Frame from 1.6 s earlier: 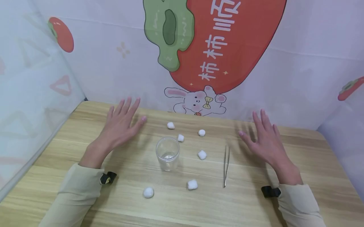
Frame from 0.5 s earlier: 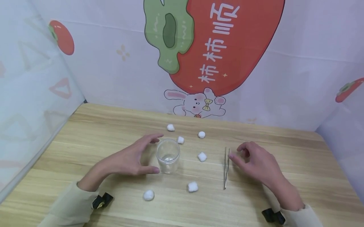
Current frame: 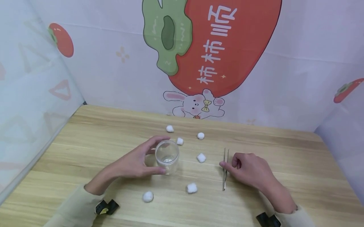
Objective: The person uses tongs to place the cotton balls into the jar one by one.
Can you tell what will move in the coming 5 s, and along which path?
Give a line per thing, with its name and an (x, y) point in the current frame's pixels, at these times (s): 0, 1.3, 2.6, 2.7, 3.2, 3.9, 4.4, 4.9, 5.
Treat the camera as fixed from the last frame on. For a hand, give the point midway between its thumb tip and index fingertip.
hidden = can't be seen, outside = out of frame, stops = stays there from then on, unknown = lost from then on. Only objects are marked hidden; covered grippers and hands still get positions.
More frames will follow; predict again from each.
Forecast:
metal tweezers: (225, 170) (228, 159) (194, 183) (191, 184) (169, 194) (165, 193) (165, 194) (169, 193) (170, 193)
right hand: (228, 168) (232, 166) (194, 186) (190, 188) (172, 197) (168, 197) (169, 197) (173, 197) (174, 196)

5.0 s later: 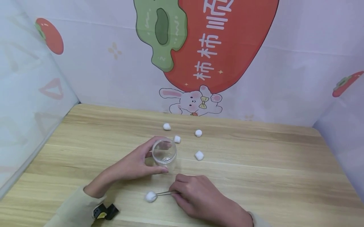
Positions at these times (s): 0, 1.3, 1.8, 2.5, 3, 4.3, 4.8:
metal tweezers: (168, 193) (210, 174) (215, 164) (195, 150) (190, 151) (202, 163) (212, 177)
white cotton ball: (151, 197) (190, 172) (192, 159) (172, 148) (167, 150) (169, 156) (169, 156)
right hand: (172, 196) (213, 179) (215, 169) (197, 155) (192, 155) (205, 167) (210, 181)

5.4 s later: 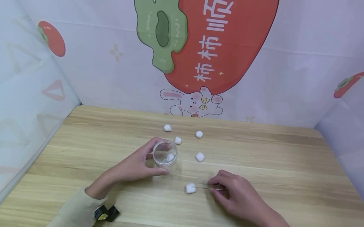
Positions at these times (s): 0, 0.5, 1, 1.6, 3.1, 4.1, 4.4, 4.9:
metal tweezers: (208, 187) (207, 187) (207, 185) (211, 173) (191, 145) (192, 149) (194, 152) (208, 155)
white cotton ball: (191, 188) (190, 189) (191, 186) (192, 173) (169, 145) (170, 149) (170, 153) (170, 157)
right hand: (210, 191) (209, 192) (209, 189) (212, 178) (192, 150) (192, 153) (196, 155) (210, 159)

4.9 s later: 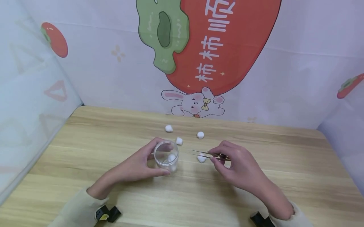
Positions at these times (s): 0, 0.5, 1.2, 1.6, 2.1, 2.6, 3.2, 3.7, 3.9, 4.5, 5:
metal tweezers: (210, 156) (218, 157) (217, 159) (217, 159) (218, 156) (217, 149) (207, 145) (196, 148) (195, 149) (199, 146) (198, 143)
white cotton ball: (201, 158) (201, 158) (201, 158) (201, 157) (201, 154) (197, 146) (186, 143) (174, 147) (173, 149) (171, 156) (171, 156)
right hand: (212, 159) (219, 161) (219, 163) (219, 164) (220, 160) (218, 153) (208, 150) (198, 153) (196, 154) (199, 151) (199, 147)

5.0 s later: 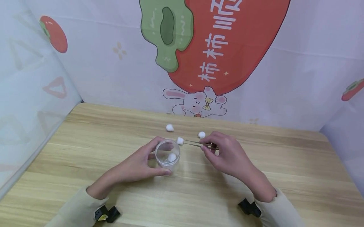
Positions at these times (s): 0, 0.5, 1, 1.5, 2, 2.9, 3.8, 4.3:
metal tweezers: (200, 144) (198, 143) (194, 142) (196, 142) (205, 140) (203, 151) (209, 148) (217, 142)
white cotton ball: (180, 141) (180, 141) (180, 141) (181, 141) (187, 136) (179, 147) (164, 156) (164, 156)
right hand: (201, 148) (199, 146) (195, 145) (198, 144) (206, 143) (203, 155) (210, 153) (218, 146)

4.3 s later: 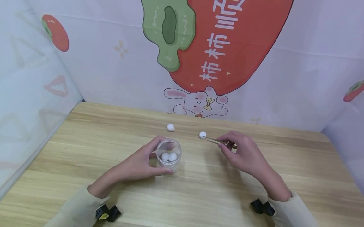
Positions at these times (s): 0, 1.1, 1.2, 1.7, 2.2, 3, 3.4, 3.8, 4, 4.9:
metal tweezers: (218, 142) (217, 137) (217, 137) (215, 142) (200, 150) (202, 150) (200, 139) (192, 133) (190, 132) (182, 128)
white cotton ball: (202, 135) (201, 133) (200, 133) (193, 136) (178, 147) (175, 149) (172, 156) stops
right hand: (219, 146) (219, 141) (219, 141) (215, 146) (202, 154) (204, 154) (200, 144) (193, 136) (191, 134) (183, 131)

